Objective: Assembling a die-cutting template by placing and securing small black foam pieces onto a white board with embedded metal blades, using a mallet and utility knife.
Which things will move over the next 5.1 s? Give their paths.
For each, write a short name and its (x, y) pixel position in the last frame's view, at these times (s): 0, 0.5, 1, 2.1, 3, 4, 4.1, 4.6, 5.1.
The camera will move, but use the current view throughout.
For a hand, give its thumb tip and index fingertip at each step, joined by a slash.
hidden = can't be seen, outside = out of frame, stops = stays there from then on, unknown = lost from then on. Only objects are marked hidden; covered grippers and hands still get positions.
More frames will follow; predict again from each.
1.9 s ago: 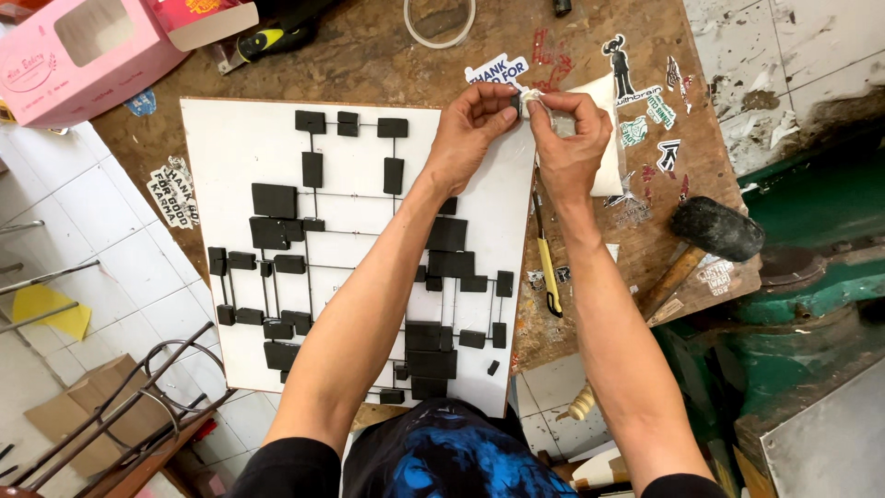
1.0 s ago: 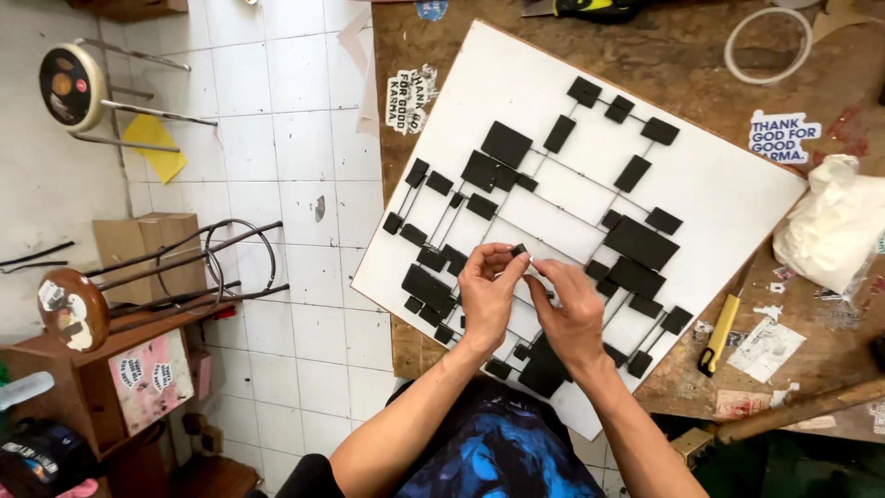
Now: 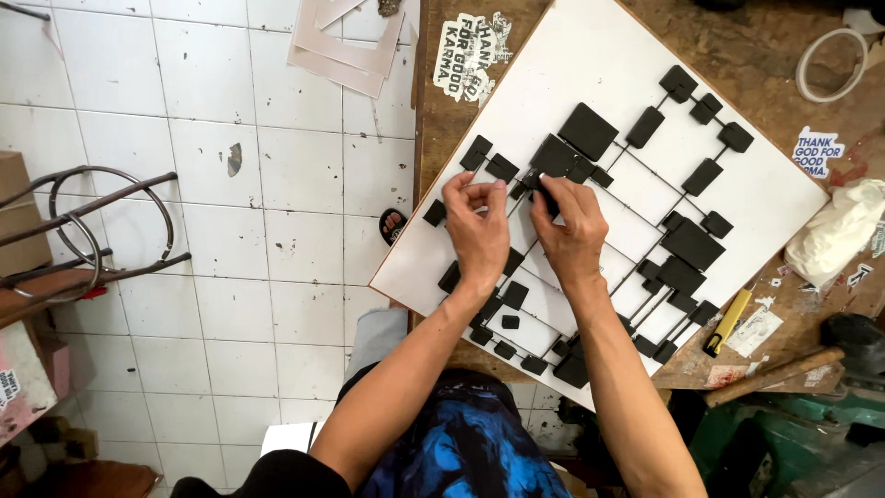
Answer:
black rubber mallet with wooden handle: (823, 356) (823, 356) (823, 356) (823, 356) (540, 210) (545, 198) (597, 201) (608, 284) (637, 339)
left hand: (501, 183)/(476, 176) (469, 190)/(448, 180) (476, 192)/(456, 180) (403, 202)/(378, 189) (413, 224)/(393, 199) (406, 257)/(389, 220) (409, 258)/(393, 221) (453, 198)/(444, 166) (525, 183)/(567, 167)
right hand: (540, 191)/(554, 167) (535, 192)/(530, 186) (535, 192)/(529, 188) (753, 375)/(780, 393) (531, 279)/(550, 242) (535, 265)/(550, 229) (560, 276)/(583, 241) (571, 341)/(600, 317) (596, 384)/(631, 370)

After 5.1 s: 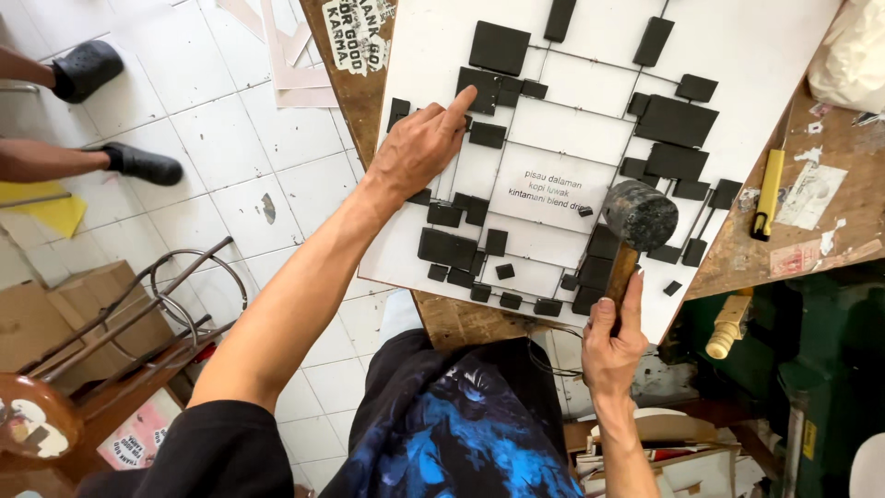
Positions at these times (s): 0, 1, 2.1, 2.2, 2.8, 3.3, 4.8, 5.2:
black rubber mallet with wooden handle: (632, 242) (835, 292) outside stops
white plastic bag of glue: (850, 58) (850, 58) (850, 58) (850, 58) (850, 58) (850, 58) (850, 58) outside
small black foam piece: (505, 271) (505, 271) (505, 271) (505, 271) (505, 271) (511, 272) (834, 32) outside
left hand: (454, 123)/(475, 89) (326, 258)/(302, 247) (422, 302)/(393, 295) (418, 300)/(388, 293) (398, 292)/(371, 281) (352, 278)/(325, 266) (842, 34)/(823, 24) outside
right hand: (604, 304)/(641, 278) (779, 341)/(836, 336) (703, 270)/(707, 268) (693, 277)/(697, 274) (521, 286)/(519, 278) (510, 278)/(508, 266) (849, 40)/(852, 33) outside

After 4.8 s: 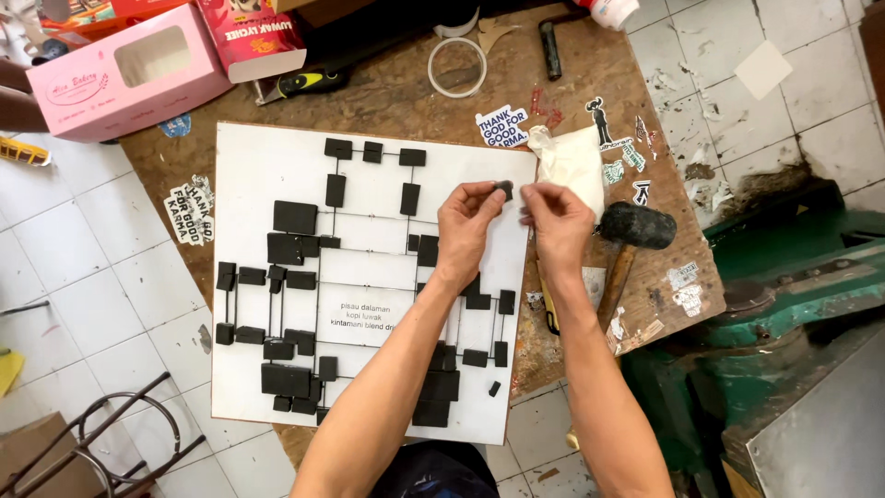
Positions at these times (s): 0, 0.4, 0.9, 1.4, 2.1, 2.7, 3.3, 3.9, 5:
yellow utility knife: (549, 304) (549, 304) (549, 304) (549, 304) (549, 304) (549, 304) (549, 304) (549, 304) (541, 286)
white plastic bag of glue: (570, 166) (584, 165) (584, 165) (578, 171) (527, 198) (527, 198) (527, 198) (527, 198) hidden
small black foam piece: (503, 190) (508, 118) (520, 137) (514, 148) (127, 328) (255, 336) (260, 332) (255, 332) (377, 442)
left hand: (505, 192)/(499, 184) (508, 117)/(501, 109) (519, 138)/(522, 128) (516, 150)/(518, 138) (128, 339)/(112, 326) (263, 346)/(253, 323) (264, 342)/(261, 325) (249, 338)/(253, 325) (392, 442)/(394, 429)
right hand: (523, 192)/(527, 185) (535, 144)/(545, 136) (536, 145)/(547, 139) (541, 145)/(555, 137) (506, 367)/(518, 360) (415, 482)/(433, 470) (422, 489)/(442, 477) (413, 487)/(431, 473) (534, 311)/(549, 299)

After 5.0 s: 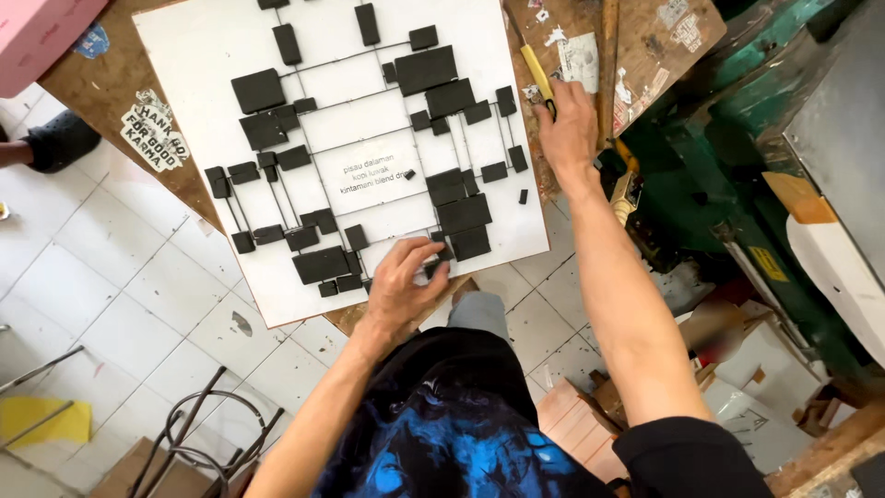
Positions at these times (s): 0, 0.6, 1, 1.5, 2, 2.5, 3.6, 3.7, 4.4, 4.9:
yellow utility knife: (536, 73) (549, 257) (529, 261) (527, 264) (531, 262) (537, 284) (599, 257) (602, 268) (603, 234) (574, 115)
small black foam piece: (431, 267) (527, 230) (528, 230) (525, 230) (523, 229) (526, 228) (528, 218) (521, 219) (521, 229) (381, 186)
left hand: (446, 262)/(443, 247) (526, 242)/(528, 234) (527, 239)/(531, 233) (522, 239)/(524, 233) (523, 240)/(525, 233) (523, 238)/(526, 233) (530, 225)/(530, 218) (531, 230)/(529, 225) (522, 240)/(519, 236) (389, 195)/(386, 190)
right hand: (538, 104)/(548, 84) (556, 278)/(544, 277) (535, 280)/(533, 275) (530, 282)/(530, 288) (533, 278)/(535, 291) (543, 301)/(545, 313) (569, 260)/(584, 271) (575, 271)/(588, 280) (573, 238)/(592, 252) (549, 135)/(562, 148)

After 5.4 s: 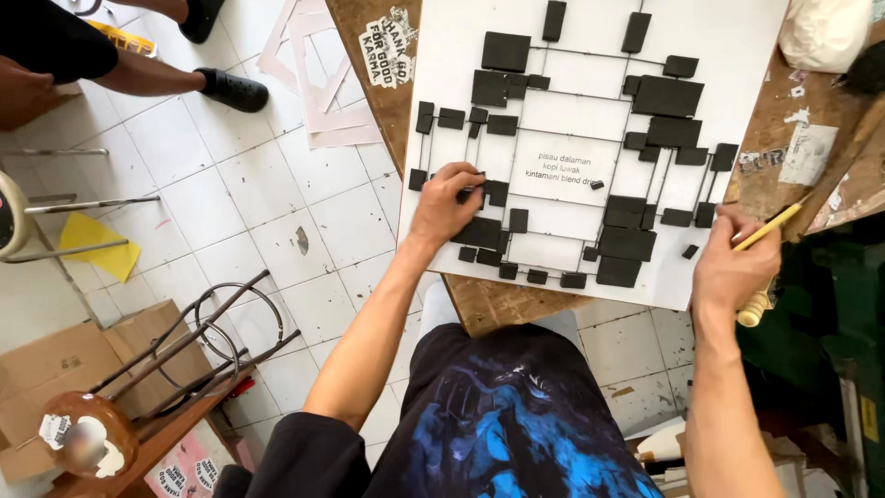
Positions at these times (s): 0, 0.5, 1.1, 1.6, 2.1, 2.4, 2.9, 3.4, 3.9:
yellow utility knife: (769, 225) (671, 286) (661, 291) (667, 298) (668, 314) (664, 324) (711, 280) (765, 251) (766, 244)
small black foam piece: (466, 194) (463, 175) (461, 180) hidden hidden hidden (473, 176) stops
thin black foam sliver: hidden (638, 265) (623, 271) (628, 275) (630, 286) (626, 294) hidden hidden hidden
left hand: (486, 192)/(487, 182) (460, 185)/(466, 185) (451, 188)/(470, 183) (455, 190)/(470, 182) (476, 163)/(469, 167) (489, 158)/(475, 166) unknown
right hand: (734, 225)/(732, 224) (641, 280)/(647, 302) (633, 284)/(639, 309) (637, 289)/(641, 314) (638, 300)/(641, 327) (636, 310)/(637, 336) (670, 281)/(681, 300) (734, 242)/(707, 273) (696, 250)/(725, 256)

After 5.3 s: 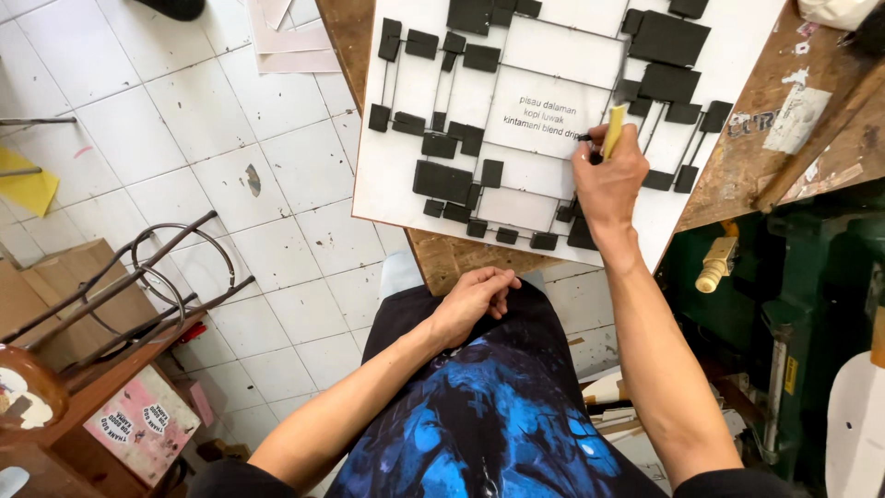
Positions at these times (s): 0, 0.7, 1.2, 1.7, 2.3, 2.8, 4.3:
yellow utility knife: (614, 129) (534, 301) (720, 220) (757, 135) stops
white plastic bag of glue: (838, 12) (838, 12) (838, 12) (838, 12) (838, 12) (838, 12) outside
rectangular black foam piece: (491, 173) (491, 173) (491, 173) (491, 173) (492, 173) (548, 162) outside
left hand: (511, 271)/(519, 285) (495, 278)/(503, 287) (465, 275)/(471, 289) (447, 258)/(453, 279) (443, 260)/(449, 258) (492, 185)/(498, 180) outside
right hand: (584, 147)/(593, 137) (486, 301)/(509, 308) (696, 231)/(692, 235) (750, 162)/(764, 154) (492, 179)/(501, 170) (565, 172)/(560, 156) outside

